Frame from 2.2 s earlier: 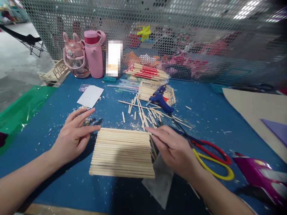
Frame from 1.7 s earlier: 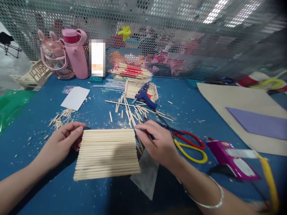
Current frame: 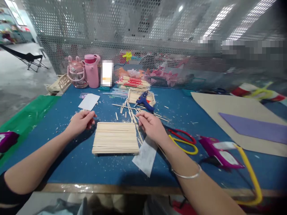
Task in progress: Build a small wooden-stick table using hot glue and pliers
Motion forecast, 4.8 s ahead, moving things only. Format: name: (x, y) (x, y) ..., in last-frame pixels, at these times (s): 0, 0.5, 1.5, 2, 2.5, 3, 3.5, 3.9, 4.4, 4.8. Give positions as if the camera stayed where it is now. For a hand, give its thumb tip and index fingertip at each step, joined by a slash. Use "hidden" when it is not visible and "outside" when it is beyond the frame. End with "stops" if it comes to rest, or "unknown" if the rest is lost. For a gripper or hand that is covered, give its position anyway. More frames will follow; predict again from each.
wooden stick table: (116, 138) (116, 138) (113, 141) (89, 134) (96, 138) (97, 139) (99, 142) (97, 145) (112, 134) (120, 145)
thin wooden stick: hidden hidden hidden hidden hidden (158, 116) (148, 103) (147, 105) (134, 120) (141, 120)
left hand: (97, 113)/(96, 118) (100, 121)/(97, 125) (100, 133)/(100, 130) (73, 130)/(73, 129) (77, 139)/(78, 136) (78, 140)/(79, 138) (80, 146)/(81, 145) (80, 155)/(79, 154) (102, 150)/(100, 147) (105, 133)/(105, 125)
right hand: (138, 116)/(136, 118) (132, 121)/(134, 123) (143, 113)/(145, 119) (135, 123)/(134, 123) (144, 119)/(144, 123) (164, 122)/(161, 122) (147, 116)/(145, 113) (143, 103)/(145, 107) (134, 118)/(138, 121) (143, 123)/(138, 124)

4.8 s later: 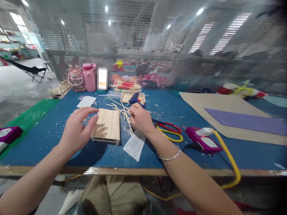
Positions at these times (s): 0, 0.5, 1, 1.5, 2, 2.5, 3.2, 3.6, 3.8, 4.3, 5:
wooden stick table: (107, 125) (107, 125) (107, 125) (107, 125) (106, 125) (106, 125) (106, 125) (106, 125) (106, 125) (105, 123) (104, 120)
thin wooden stick: (130, 112) (147, 100) (122, 128) (116, 128) (109, 135) (109, 137) (109, 137) (109, 137) (108, 138) (108, 132) (107, 130)
left hand: (97, 116)/(98, 112) (111, 114)/(106, 120) (121, 143)/(119, 149) (96, 140)/(86, 130) (94, 136)/(93, 131) (93, 137)/(92, 133) (92, 136)/(92, 133) (92, 137)/(94, 135) (92, 137)/(93, 135) (94, 139)/(95, 138) (96, 135)/(95, 129)
right hand: (133, 115)/(129, 116) (143, 104)/(143, 100) (123, 112)/(124, 114) (123, 114)/(126, 115) (124, 142)/(121, 138) (125, 143)/(124, 139) (124, 142)/(124, 140) (124, 143)/(124, 139) (122, 142)/(123, 139) (117, 128)/(120, 129) (119, 128)/(122, 128)

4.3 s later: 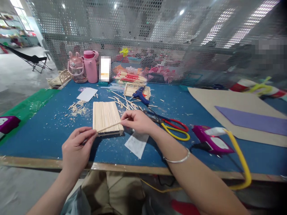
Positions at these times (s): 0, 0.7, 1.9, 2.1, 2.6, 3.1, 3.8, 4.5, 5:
thin wooden stick: (109, 127) (109, 124) (111, 125) (111, 125) (122, 117) (127, 113) (115, 103) (122, 97) (141, 119)
blue-handled pliers: (150, 115) (150, 115) (150, 115) (150, 115) (150, 115) (150, 115) (145, 113) (134, 64) (154, 73)
left hand: (95, 134)/(96, 132) (97, 130)/(95, 123) (96, 131)/(97, 128) (96, 131)/(98, 128) (119, 115)/(123, 116) (127, 114)/(129, 120) (111, 105)/(113, 106) (116, 98)/(118, 102) (136, 115)/(136, 124)
right hand: (120, 123)/(122, 124) (122, 123)/(125, 123) (124, 122)/(124, 123) (124, 122)/(124, 124) (125, 119)/(122, 121) (129, 114)/(125, 115) (146, 117)/(156, 121) (149, 75)/(151, 89) (144, 109)/(136, 83)

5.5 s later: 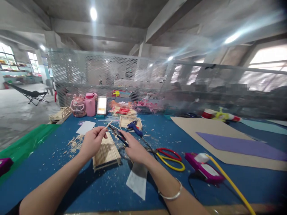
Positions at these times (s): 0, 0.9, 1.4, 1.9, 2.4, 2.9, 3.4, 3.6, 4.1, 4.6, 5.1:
wooden stick table: (107, 152) (107, 152) (107, 152) (107, 152) (107, 152) (107, 152) (104, 149) (102, 146) (102, 146) (100, 144) (103, 142)
thin wooden stick: (108, 125) (106, 124) (111, 128) (109, 132) (112, 134) (111, 145) (118, 139) (132, 116) (122, 134) (114, 156) (127, 153)
blue-handled pliers: (118, 133) (118, 136) (117, 137) (129, 124) (125, 145) (120, 145) stops
grayish white paper sheet: (138, 180) (138, 180) (138, 180) (138, 180) (138, 180) (138, 180) (138, 180) (138, 180) (118, 169) (116, 170) (131, 175)
left hand: (106, 129)/(108, 133) (104, 128)/(107, 131) (108, 133)/(109, 141) (107, 131)/(109, 136) (108, 138)/(114, 130) (106, 140)/(108, 136) (99, 163)/(99, 143) (121, 197)/(126, 177) (112, 191)/(110, 190) (90, 161)/(88, 144) (121, 189)/(124, 180)
right hand: (127, 150)/(116, 131) (127, 151)/(115, 132) (123, 150)/(115, 136) (129, 142)/(121, 132) (122, 142)/(129, 144) (122, 145)/(119, 147) (124, 140)/(124, 142) (130, 126)/(131, 128) (122, 140)/(125, 144) (122, 162)/(125, 165) (134, 159)/(140, 162)

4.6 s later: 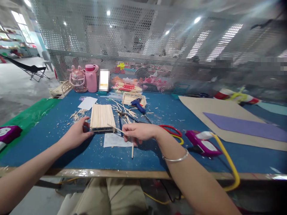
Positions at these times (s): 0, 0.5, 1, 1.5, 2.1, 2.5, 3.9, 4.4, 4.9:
wooden stick table: (103, 118) (105, 116) (105, 116) (105, 116) (106, 116) (114, 117) (119, 118) stops
thin wooden stick: (117, 129) (129, 127) (124, 122) (128, 121) (117, 115) (118, 117) (114, 126) stops
grayish white paper sheet: (118, 140) (132, 145) (134, 143) (116, 140) (116, 145) stops
left hand: (93, 132)/(90, 118) (121, 155)/(125, 148) (121, 148)/(120, 147) (101, 147)/(100, 150) (98, 105)/(97, 112) (104, 110)/(103, 111) (104, 126)/(104, 127) (104, 126)/(104, 128) (104, 123)/(105, 122)
right hand: (124, 134)/(126, 137) (136, 132)/(141, 135) (129, 128)/(129, 131) (133, 126)/(135, 129) (121, 117)/(121, 120) (129, 118)/(129, 122) (125, 125)/(124, 128) (127, 123)/(125, 126) (128, 125)/(127, 128)

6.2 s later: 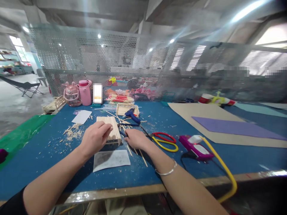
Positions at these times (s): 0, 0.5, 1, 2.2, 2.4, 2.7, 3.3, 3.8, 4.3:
thin wooden stick: (112, 128) hidden hidden (110, 125) (110, 127) (110, 128) (110, 128) (109, 128) (106, 125)
blue-handled pliers: (123, 131) (133, 119) (124, 105) (120, 129) (119, 129) (119, 130) (118, 130) (118, 131) (115, 128)
left hand: (111, 128)/(111, 129) (110, 127)/(110, 129) (113, 127)/(114, 131) (109, 126)/(112, 131) (110, 127)/(111, 136) (111, 129)/(112, 137) (111, 130)/(110, 140) (111, 130)/(108, 141) (109, 127)/(106, 138)
right hand: (126, 138)/(127, 137) (136, 121)/(140, 124) (132, 118)/(136, 124) (130, 140)/(116, 119) (129, 142)/(115, 119) (129, 142)/(115, 119) (129, 142)/(114, 120) (128, 142)/(115, 123) (121, 139)/(114, 121)

